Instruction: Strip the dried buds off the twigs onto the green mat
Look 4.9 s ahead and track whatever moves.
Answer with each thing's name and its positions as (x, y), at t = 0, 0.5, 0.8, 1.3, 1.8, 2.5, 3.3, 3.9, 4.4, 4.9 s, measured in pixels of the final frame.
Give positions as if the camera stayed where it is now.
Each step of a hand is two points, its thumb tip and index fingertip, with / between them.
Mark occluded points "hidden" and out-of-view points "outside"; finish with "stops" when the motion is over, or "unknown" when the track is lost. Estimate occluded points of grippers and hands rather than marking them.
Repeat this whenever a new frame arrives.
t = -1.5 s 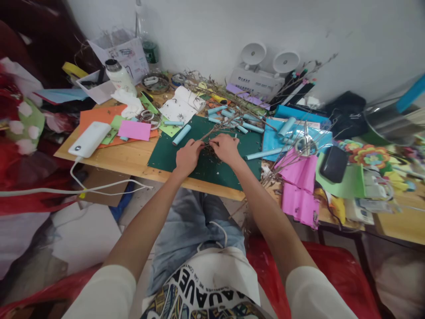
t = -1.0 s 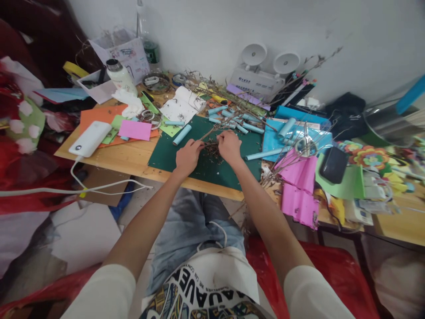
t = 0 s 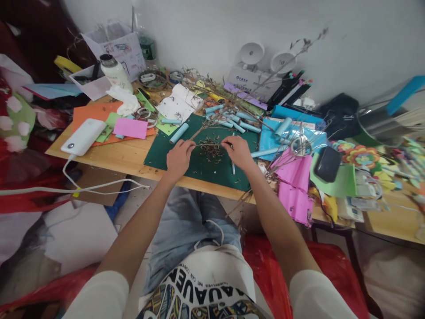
left hand: (194, 147)/(195, 147) (190, 154)/(191, 153) stops
right hand: (224, 144)/(221, 146) (224, 143)/(218, 142) (219, 143)/(222, 137) (206, 145)/(208, 146) (220, 143)/(220, 152) (222, 140)/(223, 135) (227, 138)/(223, 139) (226, 137)/(224, 139) (226, 141)/(223, 141) (224, 139)/(219, 138)

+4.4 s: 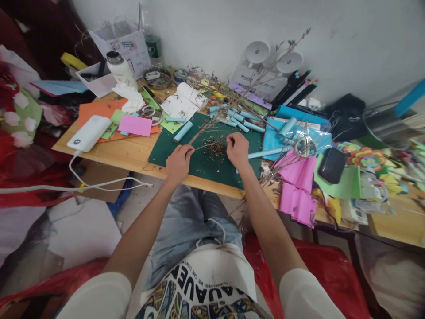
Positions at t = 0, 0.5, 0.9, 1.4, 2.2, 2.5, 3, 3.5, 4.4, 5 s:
right hand: (229, 139)/(226, 140) (227, 137)/(223, 136) (224, 140)/(223, 140) (225, 139)/(223, 137) (225, 140)/(225, 139) (223, 132)/(225, 137) (217, 136)/(219, 142) (217, 143)/(219, 141) (212, 146)/(211, 146) (217, 132)/(219, 139)

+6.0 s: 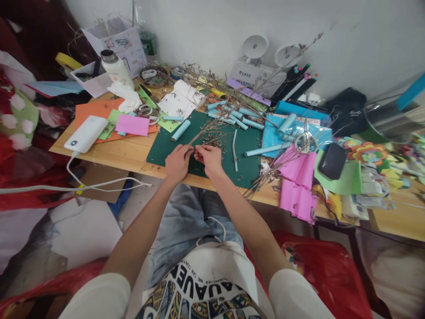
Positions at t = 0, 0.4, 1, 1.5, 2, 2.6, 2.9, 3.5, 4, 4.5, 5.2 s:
long dried twig with buds: (223, 109) (222, 107) (220, 104) (223, 114) (225, 115) (224, 112) (217, 111) (223, 121) (219, 117) (218, 119) (218, 121)
left hand: (192, 150)/(194, 151) (191, 149)/(194, 149) (184, 149)/(191, 144) (186, 150)/(189, 144) (191, 144)/(192, 145) (193, 142)/(193, 146) (192, 139)/(191, 144) (192, 142)/(191, 146) (181, 142)/(182, 146) (177, 141)/(178, 147) (176, 140)/(178, 147)
right hand: (194, 145)/(196, 148) (206, 139)/(208, 143) (225, 138)/(225, 142) (221, 124)/(220, 129) (212, 131)/(215, 133) (207, 136)/(210, 137) (215, 132)/(217, 128) (202, 137)/(203, 135) (218, 136)/(214, 138) (208, 139)/(208, 135) (218, 138)/(213, 136)

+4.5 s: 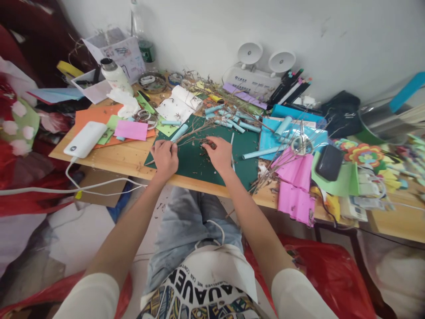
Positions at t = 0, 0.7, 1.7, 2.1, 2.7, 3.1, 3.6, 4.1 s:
left hand: (175, 146)/(176, 151) (175, 145)/(177, 151) (182, 137)/(183, 143) (182, 136)/(183, 143) (182, 137)/(185, 143) stops
right hand: (206, 143)/(206, 139) (216, 142)/(211, 140) (219, 137)/(214, 138) (220, 138)/(216, 133) (218, 135)/(216, 138) (213, 139)/(211, 140) stops

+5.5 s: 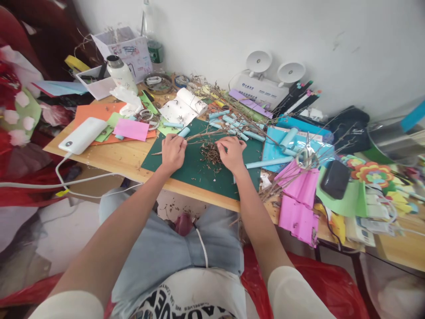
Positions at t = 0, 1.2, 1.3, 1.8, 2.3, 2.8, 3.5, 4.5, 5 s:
right hand: (219, 143)/(216, 145) (214, 144)/(213, 145) (208, 146)/(208, 141) (212, 144)/(210, 143) (208, 145)/(206, 148) (220, 142)/(217, 148) (205, 147)/(205, 146) (198, 154)/(189, 146) (218, 142)/(221, 156)

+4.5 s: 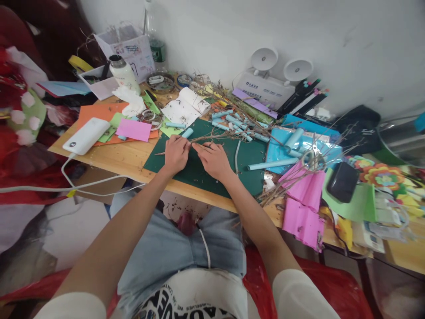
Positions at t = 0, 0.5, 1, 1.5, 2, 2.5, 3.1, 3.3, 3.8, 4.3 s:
right hand: (200, 154)/(192, 147) (222, 143)/(225, 157) (215, 143)/(215, 141) (214, 149)/(208, 150) (217, 146)/(215, 149) (220, 147)/(213, 147) (212, 145)/(213, 138) (207, 144)/(209, 135) (212, 137)/(207, 136) (217, 150)/(216, 146)

